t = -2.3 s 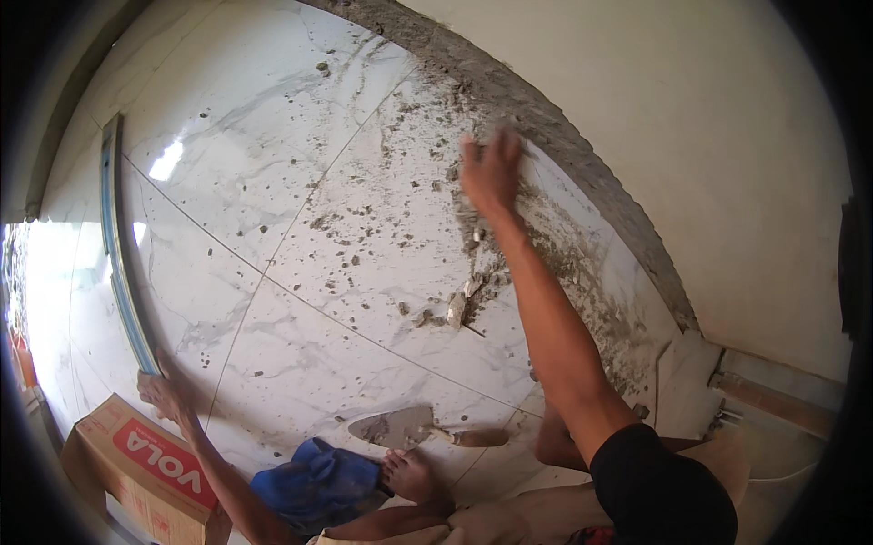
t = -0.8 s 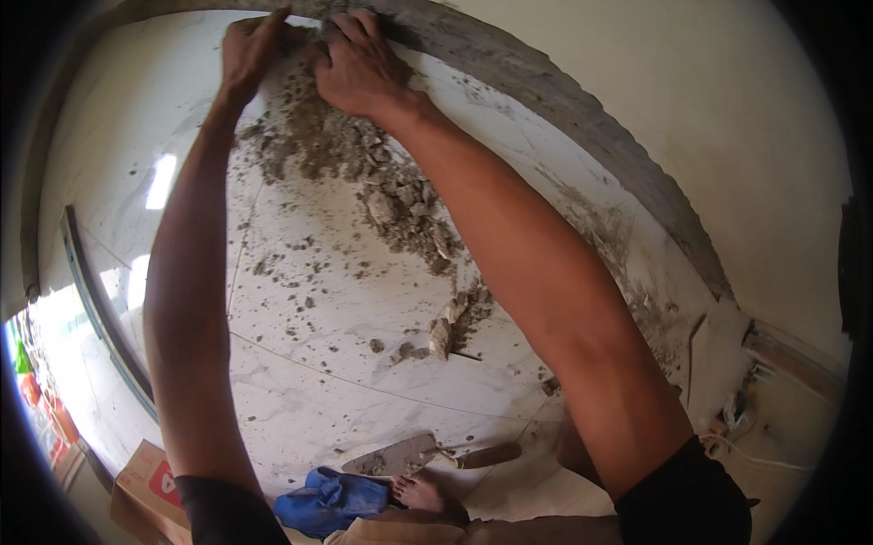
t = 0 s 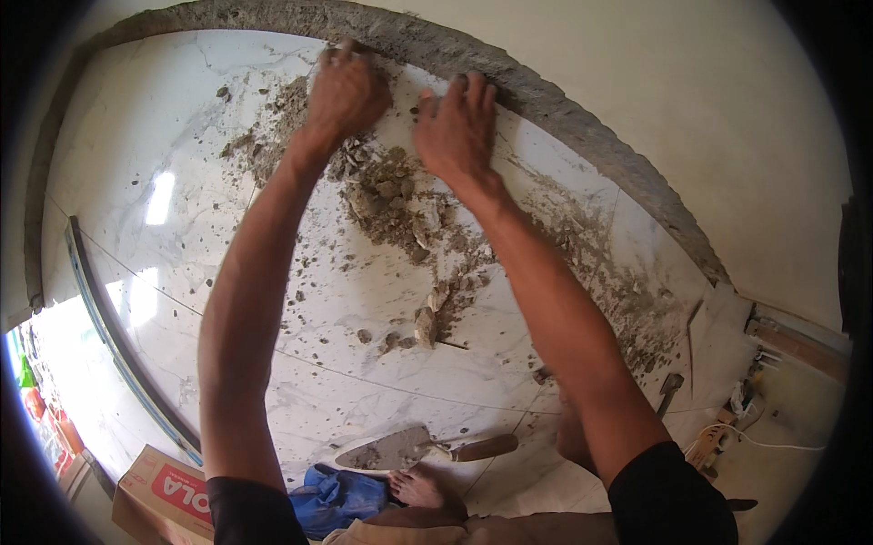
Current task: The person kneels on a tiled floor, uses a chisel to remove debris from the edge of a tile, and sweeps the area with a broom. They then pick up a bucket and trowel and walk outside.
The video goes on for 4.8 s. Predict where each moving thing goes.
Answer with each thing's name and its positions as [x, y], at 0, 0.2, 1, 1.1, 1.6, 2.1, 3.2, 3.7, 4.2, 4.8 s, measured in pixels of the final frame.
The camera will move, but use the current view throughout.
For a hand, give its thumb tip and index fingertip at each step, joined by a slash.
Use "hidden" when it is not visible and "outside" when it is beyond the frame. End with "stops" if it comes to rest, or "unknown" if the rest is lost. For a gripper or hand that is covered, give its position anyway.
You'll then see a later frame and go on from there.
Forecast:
long white marble-pattern tile strip: [712, 347] [712, 347] [712, 347] [712, 347] [704, 352] [685, 330] [663, 314] [656, 272] [608, 261] [568, 234]
left hand: [388, 72]/[385, 60] [355, 71]/[356, 77] [361, 179]/[357, 146] [354, 248]/[361, 222] [314, 348]/[321, 297] [618, 346]/[607, 313] [456, 105]/[414, 71] [568, 187]/[539, 157] [625, 249]/[599, 239] [475, 137]/[460, 146]
right hand: [429, 94]/[451, 90] [404, 125]/[400, 92] [458, 228]/[466, 182] [435, 298]/[431, 242] [707, 359]/[717, 336] [682, 351]/[695, 323] [685, 335]/[691, 321] [686, 307]/[691, 287] [638, 283]/[629, 253] [660, 302]/[660, 298]

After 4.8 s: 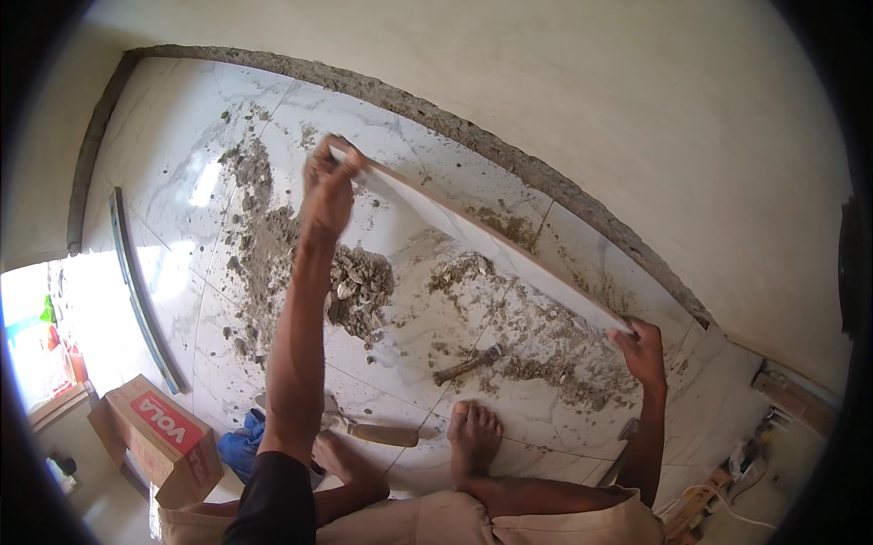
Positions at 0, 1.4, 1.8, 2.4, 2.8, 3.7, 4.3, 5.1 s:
long white marble-pattern tile strip: [477, 243] [446, 135] [431, 127] [429, 127] [406, 117] [374, 101] [306, 83] [212, 71]
left hand: [357, 153]/[352, 160] [305, 82]/[284, 67] [320, 91]/[287, 72] [321, 88]/[290, 69] [325, 84]/[292, 61] [313, 78]/[286, 61] [271, 63]/[250, 60] [265, 67]/[247, 66]
right hand: [611, 333]/[616, 329] [559, 202]/[564, 205] [555, 203]/[560, 202] [564, 204]/[568, 203] [567, 199]/[572, 204] [554, 193]/[559, 195] [457, 142]/[468, 144] [313, 81]/[326, 87]

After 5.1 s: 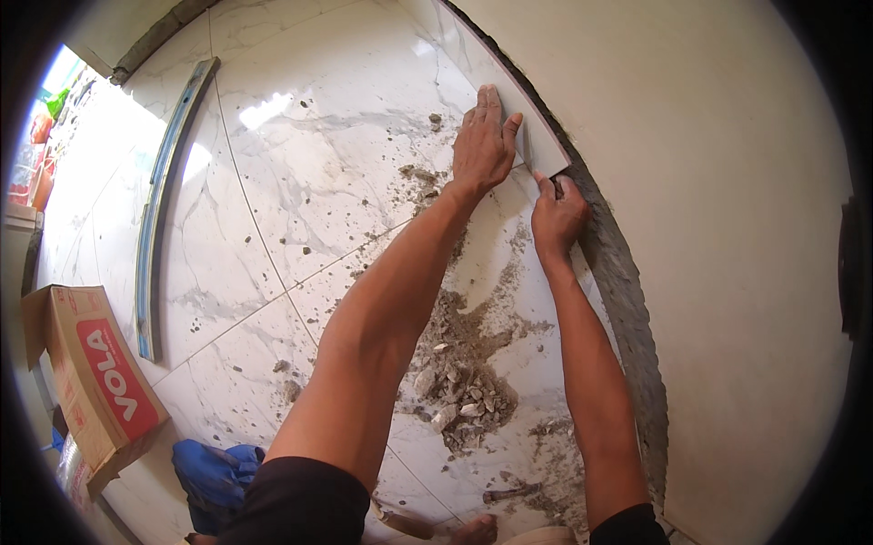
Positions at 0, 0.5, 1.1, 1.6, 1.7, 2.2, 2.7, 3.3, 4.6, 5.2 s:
long white marble-pattern tile strip: [494, 75] [488, 66] [495, 72] [497, 70] [501, 72] [509, 76] [512, 78] [475, 59] [477, 67] [492, 74]
left hand: [518, 116]/[489, 88] [520, 118]/[492, 90] [522, 116]/[497, 85] [526, 117]/[499, 86] [526, 116]/[499, 86] [525, 115]/[498, 86] [525, 115]/[498, 85] [517, 117]/[493, 89] [500, 120]/[486, 90] [506, 119]/[490, 89]
right hand: [545, 176]/[548, 191] [532, 150]/[534, 155] [538, 152]/[538, 160] [541, 153]/[542, 162] [543, 154]/[545, 164] [539, 153]/[546, 166] [539, 154]/[542, 162] [536, 158]/[539, 167] [534, 158]/[532, 157] [538, 161]/[537, 157]

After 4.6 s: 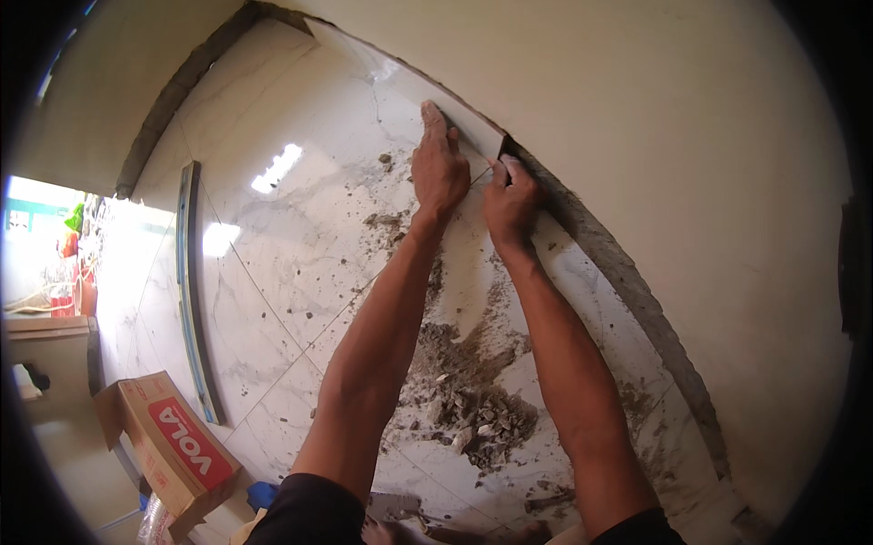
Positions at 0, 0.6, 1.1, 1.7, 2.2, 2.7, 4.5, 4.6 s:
long white marble-pattern tile strip: [406, 90] [427, 88] [411, 95] [404, 81] [402, 81] [401, 82] [421, 80] [421, 80]
right hand: [499, 159]/[498, 158] [507, 159]/[507, 154] [501, 158]/[501, 153] [502, 157]/[510, 153] [505, 157]/[510, 153] [503, 159]/[509, 152] [510, 162]/[517, 153] [510, 161]/[517, 152]

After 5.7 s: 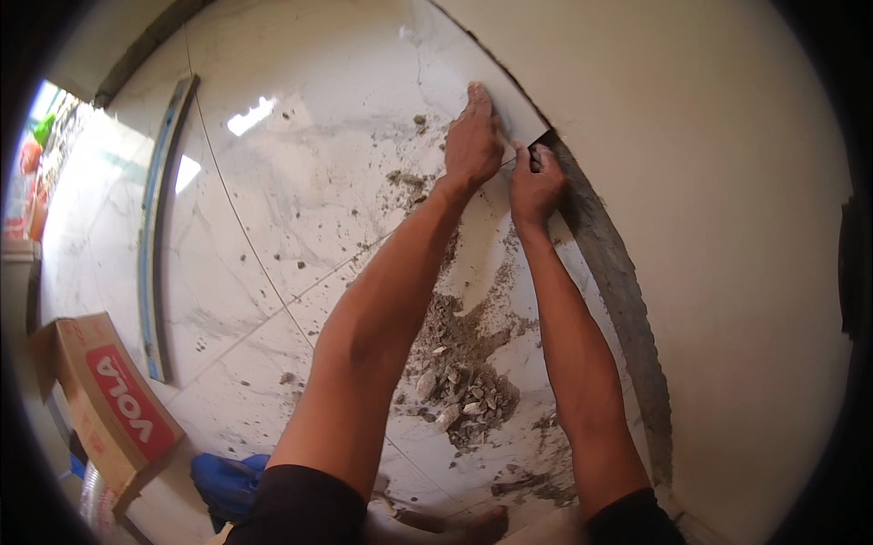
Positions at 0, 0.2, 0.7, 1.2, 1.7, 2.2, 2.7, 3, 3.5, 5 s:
long white marble-pattern tile strip: [467, 63] [459, 64] [432, 75] [382, 216] [320, 381] [345, 431] [362, 461] [353, 451] [327, 444] [298, 447]
left hand: [492, 119]/[478, 86] [446, 128]/[452, 94] [349, 103]/[353, 125] [379, 139]/[376, 152] [320, 384]/[321, 358] [337, 459]/[336, 437] [372, 444]/[369, 430] [319, 440]/[323, 433] [188, 359]/[174, 360] outside
right hand: [520, 145]/[528, 147] [514, 145]/[521, 145] [465, 196]/[472, 185] [432, 393]/[444, 385] [611, 409]/[633, 383] [555, 379]/[564, 344] [430, 514]/[418, 473] [428, 483]/[407, 452] [414, 473]/[389, 451] outside

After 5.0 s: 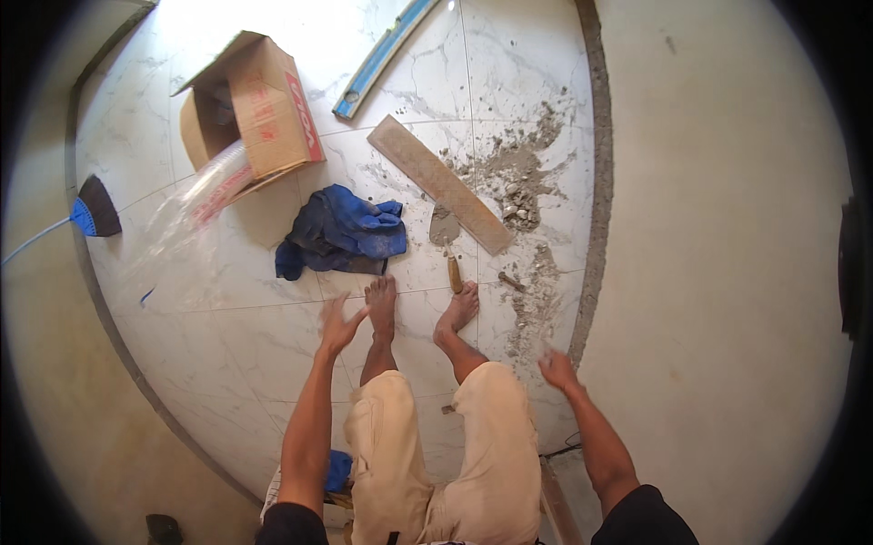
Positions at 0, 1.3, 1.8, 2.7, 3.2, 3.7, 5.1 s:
blue broom with black bristles: [38, 236] [38, 236] [38, 236] [60, 347] [230, 484] [401, 519] [476, 456]
left hand: [365, 314]/[345, 294] [243, 457]/[250, 460] [153, 452]/[167, 448] [133, 349]/[143, 326] [208, 426]/[217, 415] [134, 395]/[133, 381] [266, 517]/[248, 483]
right hand: [537, 361]/[544, 354] [31, 271]/[26, 268] unknown

